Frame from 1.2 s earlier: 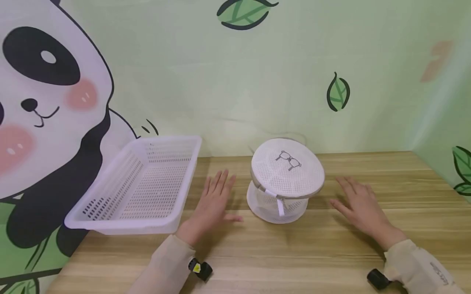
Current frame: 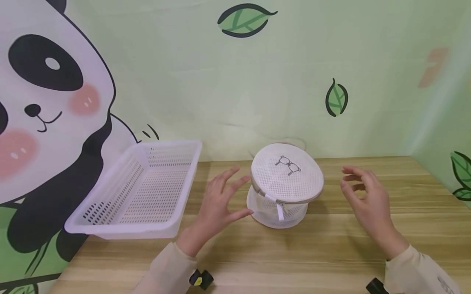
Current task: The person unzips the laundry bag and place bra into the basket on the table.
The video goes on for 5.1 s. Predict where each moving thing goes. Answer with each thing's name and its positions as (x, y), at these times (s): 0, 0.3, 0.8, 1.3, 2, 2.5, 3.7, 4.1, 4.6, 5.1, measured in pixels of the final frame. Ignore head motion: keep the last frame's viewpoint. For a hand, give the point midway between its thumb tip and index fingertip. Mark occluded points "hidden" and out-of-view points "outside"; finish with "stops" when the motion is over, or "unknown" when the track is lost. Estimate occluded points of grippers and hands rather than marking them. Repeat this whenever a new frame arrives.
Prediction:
left hand: (247, 191) (254, 194) (264, 198) (271, 195) (275, 190) (276, 192) (275, 197) stops
right hand: (331, 172) (325, 176) (308, 188) (295, 201) (287, 209) (286, 209) (284, 205) (286, 207) stops

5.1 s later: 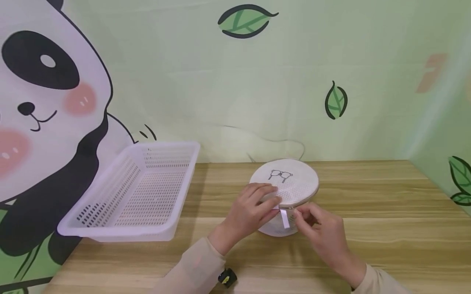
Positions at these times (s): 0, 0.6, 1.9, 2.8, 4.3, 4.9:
left hand: (273, 200) (272, 199) (271, 197) (267, 196) (261, 194) (258, 193)
right hand: (289, 209) (293, 208) (295, 205) (297, 203) (300, 200) (300, 200)

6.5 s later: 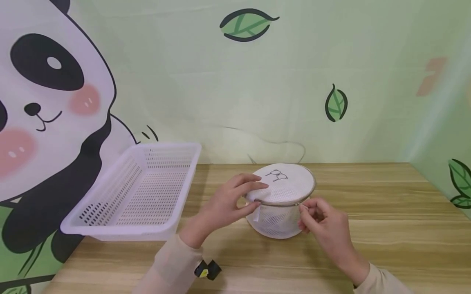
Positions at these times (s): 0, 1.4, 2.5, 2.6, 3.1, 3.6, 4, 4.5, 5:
left hand: (258, 192) (279, 207) (276, 206) stops
right hand: (293, 205) (287, 210) (279, 218) (279, 219) (279, 219) (280, 220) (281, 221) (282, 220) (285, 218)

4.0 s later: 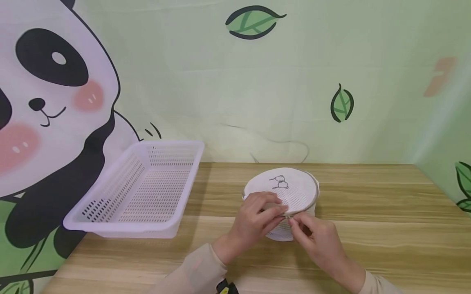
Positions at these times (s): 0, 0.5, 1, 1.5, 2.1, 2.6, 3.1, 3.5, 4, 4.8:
left hand: (279, 208) (278, 207) (278, 207) (276, 205) (275, 204) (274, 204) (273, 203) (273, 203) (273, 202) (271, 200)
right hand: (285, 220) (286, 219) (288, 217) (290, 215) (293, 213) (294, 212) (297, 209) (299, 209) (301, 206) (305, 202)

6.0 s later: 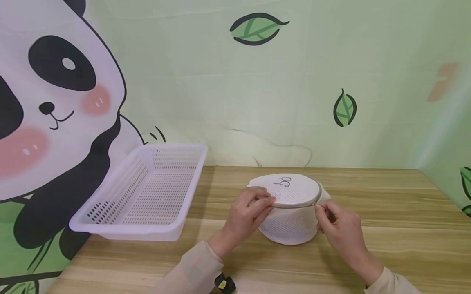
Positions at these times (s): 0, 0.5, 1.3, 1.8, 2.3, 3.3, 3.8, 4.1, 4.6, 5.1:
left hand: (268, 199) (266, 195) (263, 195) (270, 199) (280, 203) (289, 206) (287, 209) stops
right hand: (308, 206) (305, 207) (300, 211) (298, 212) (297, 213) (294, 216) (292, 219) (292, 219) (294, 218) (295, 217)

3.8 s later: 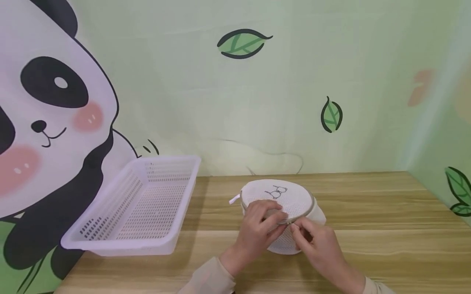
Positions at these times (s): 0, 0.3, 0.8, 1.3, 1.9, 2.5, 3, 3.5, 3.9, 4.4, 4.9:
right hand: (286, 225) (285, 225) (287, 224) (288, 222) (291, 220) (294, 217) (295, 216) (297, 214) (298, 214) (299, 211) (301, 209)

